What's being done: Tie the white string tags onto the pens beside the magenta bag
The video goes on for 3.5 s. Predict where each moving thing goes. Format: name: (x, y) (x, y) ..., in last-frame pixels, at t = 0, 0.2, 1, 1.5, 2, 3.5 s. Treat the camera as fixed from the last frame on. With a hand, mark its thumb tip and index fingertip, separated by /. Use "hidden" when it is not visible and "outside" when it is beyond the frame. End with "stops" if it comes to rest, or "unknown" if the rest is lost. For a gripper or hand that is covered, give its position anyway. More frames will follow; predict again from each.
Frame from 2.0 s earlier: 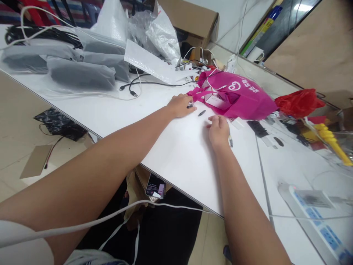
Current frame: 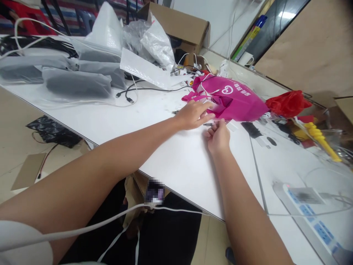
grey and black pen: (210, 124) (213, 126) (210, 124) (208, 125) (193, 110) (187, 113)
left hand: (212, 115)/(213, 112) (215, 123)/(215, 114) (211, 115)/(209, 120) (206, 126)/(209, 128) (193, 111)/(192, 113) (183, 118)/(192, 108)
right hand: (222, 118)/(217, 123) (214, 122)/(218, 122) (218, 119)/(209, 118) (220, 116)/(209, 118) (222, 118)/(210, 120) (217, 120)/(217, 122)

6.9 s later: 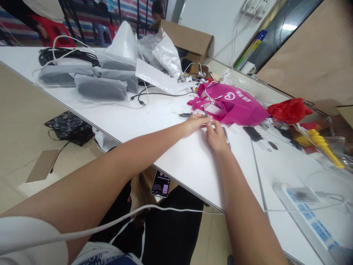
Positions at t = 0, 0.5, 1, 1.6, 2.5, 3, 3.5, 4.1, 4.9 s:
grey and black pen: (210, 123) (212, 122) (211, 122) (211, 121) (211, 119) (212, 120) (212, 120) (211, 119) (207, 116)

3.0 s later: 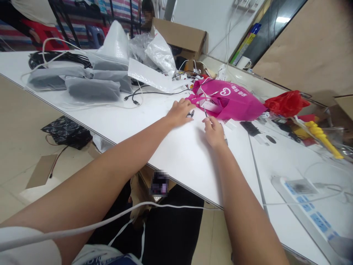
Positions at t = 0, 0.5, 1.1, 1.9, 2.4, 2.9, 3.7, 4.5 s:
grey and black pen: (207, 116) (207, 117) (206, 116) (202, 113) hidden hidden (211, 124) (209, 127)
left hand: (191, 119)/(196, 111) (188, 118)/(192, 110) (197, 109)/(197, 110) (199, 102)/(197, 105) (198, 118)/(197, 119) (192, 112)/(192, 110) (207, 124)/(207, 119) (195, 91)/(188, 104)

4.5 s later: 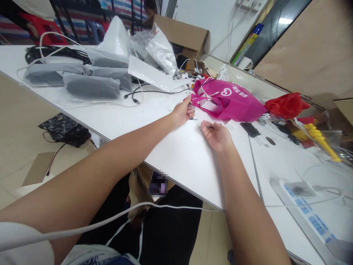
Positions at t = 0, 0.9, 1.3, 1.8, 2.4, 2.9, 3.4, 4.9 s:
grey and black pen: (210, 127) (210, 125) (210, 126) (210, 126) (208, 124) (204, 120) (205, 123) (195, 118)
left hand: (196, 90)/(188, 104) (196, 107)/(194, 111) (203, 103)/(195, 114) (202, 109)/(197, 117) (206, 126)/(207, 128) (204, 115)/(202, 119) (190, 97)/(187, 104) (187, 110)/(188, 109)
right hand: (214, 123)/(211, 119) (207, 123)/(208, 121) (206, 122)/(209, 121) (207, 123)/(207, 120) (215, 109)/(203, 118) (198, 122)/(202, 114) (199, 124)/(202, 120) (200, 118)/(196, 116)

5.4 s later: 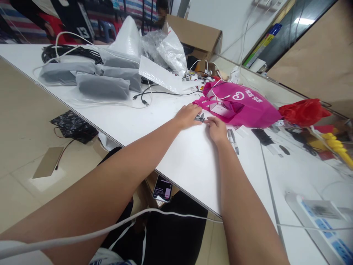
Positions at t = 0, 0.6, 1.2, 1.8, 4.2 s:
grey and black pen: (230, 137) (230, 137) (230, 137) (224, 130) (217, 121)
left hand: (201, 123)/(201, 116) (202, 112)/(201, 110) (202, 114)/(213, 111) (208, 128)/(209, 131) (220, 116)/(218, 119)
right hand: (211, 122)/(206, 119) (211, 124)/(206, 119) (214, 124)/(210, 121) (227, 131)/(223, 127) (212, 120)/(215, 128)

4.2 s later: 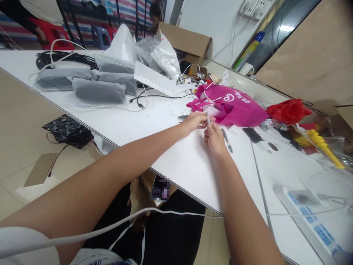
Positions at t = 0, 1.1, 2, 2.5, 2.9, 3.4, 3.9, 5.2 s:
left hand: (212, 117)/(210, 119) (214, 117)/(209, 120) (215, 116)/(205, 120) (200, 100)/(198, 106) (196, 108)/(199, 112) (194, 120)/(198, 120) (189, 116)/(190, 116) unknown
right hand: (204, 121)/(208, 128) (204, 122)/(207, 129) (204, 123)/(206, 128) (204, 126)/(202, 129) (207, 124)/(206, 127) (211, 122)/(210, 127) stops

